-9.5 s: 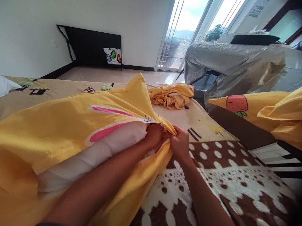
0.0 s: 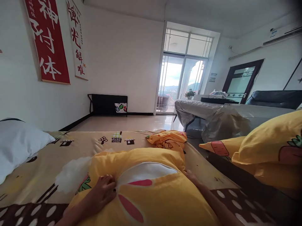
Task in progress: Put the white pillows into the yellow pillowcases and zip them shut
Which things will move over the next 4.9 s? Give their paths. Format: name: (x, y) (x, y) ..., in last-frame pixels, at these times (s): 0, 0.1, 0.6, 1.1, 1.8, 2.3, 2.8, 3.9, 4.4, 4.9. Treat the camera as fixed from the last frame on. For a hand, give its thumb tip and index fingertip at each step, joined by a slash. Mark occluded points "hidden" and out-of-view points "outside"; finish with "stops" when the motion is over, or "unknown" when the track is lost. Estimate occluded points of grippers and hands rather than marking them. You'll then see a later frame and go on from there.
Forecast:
yellow pillowcase with bunny print: (144, 188) (143, 189) (140, 187) (140, 193) (140, 188) (138, 184) (133, 186) (127, 185) (129, 187) (128, 187)
white pillow: (145, 171) (145, 172) (142, 168) (142, 175) (139, 167) (133, 163) (118, 163) stops
left hand: (116, 192)/(114, 195) (110, 190)/(106, 195) (103, 182)/(98, 187) (129, 186)/(123, 193) (113, 175)/(106, 182) (112, 174)/(113, 178) (102, 173)/(106, 169) (95, 178)/(97, 183) (92, 177)/(95, 180) (93, 177)/(87, 183)
right hand: (179, 168)/(182, 172) (183, 164)/(186, 170) (186, 168)/(185, 171) (160, 181)/(163, 186) (174, 173)/(176, 175) (166, 167)/(167, 172) (137, 175)/(135, 171) (103, 181)/(103, 184) (101, 181)/(100, 182) (99, 177)/(97, 179)

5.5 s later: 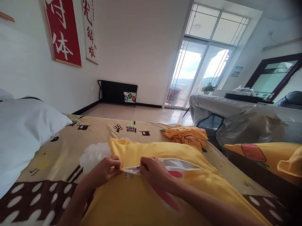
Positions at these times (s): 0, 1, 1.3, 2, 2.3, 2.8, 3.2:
yellow pillowcase with bunny print: (163, 185) (170, 187) (178, 194) (173, 184) (175, 181) (163, 180) (160, 173)
left hand: (121, 170)/(115, 174) (133, 174)/(142, 168) (158, 167)/(157, 172) (153, 161)/(153, 168) (154, 141)/(154, 143) (134, 165)/(140, 160) (170, 171)/(173, 172)
right hand: (144, 167)/(143, 171) (161, 173)/(159, 172) (161, 170)/(160, 171) (183, 165)/(181, 170) (187, 153)/(184, 158) (177, 169)/(173, 175) (183, 174)/(180, 178)

